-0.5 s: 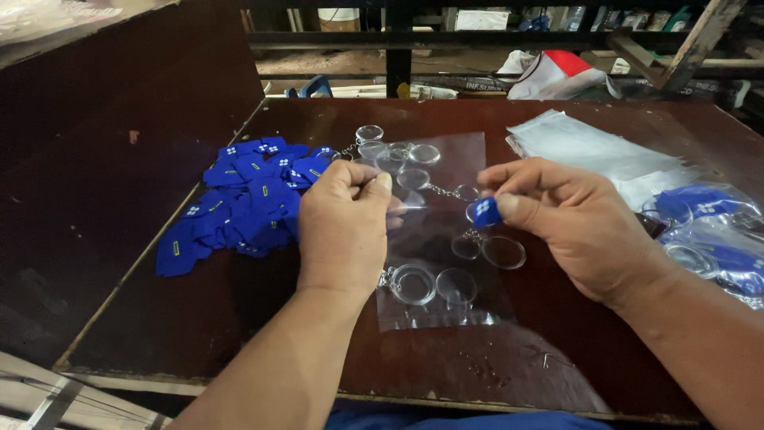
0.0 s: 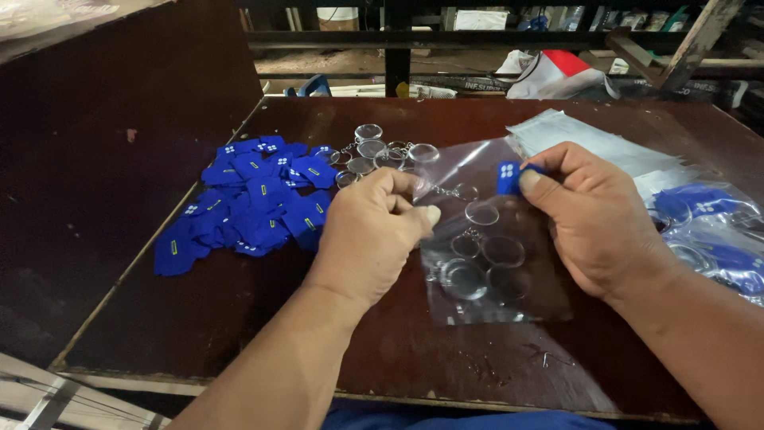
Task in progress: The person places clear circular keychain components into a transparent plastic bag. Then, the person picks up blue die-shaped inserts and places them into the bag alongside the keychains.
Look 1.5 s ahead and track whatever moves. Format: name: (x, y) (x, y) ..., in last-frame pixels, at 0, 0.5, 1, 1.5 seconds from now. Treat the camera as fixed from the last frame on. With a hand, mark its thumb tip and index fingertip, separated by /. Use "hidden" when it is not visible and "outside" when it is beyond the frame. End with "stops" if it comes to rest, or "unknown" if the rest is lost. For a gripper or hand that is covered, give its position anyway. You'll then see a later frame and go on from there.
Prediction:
transparent plastic bag with clear keychain parts: (489, 233) (465, 242) (464, 229) (464, 238)
blue die-shaped insert: (510, 178) (496, 192) (507, 180) (495, 190)
left hand: (436, 211)/(430, 198) (415, 193)/(413, 189) (425, 212)/(418, 168) (412, 191)/(417, 202)
right hand: (523, 176)/(528, 173) (502, 206)/(511, 189) (513, 198)/(523, 183) (505, 203)/(511, 189)

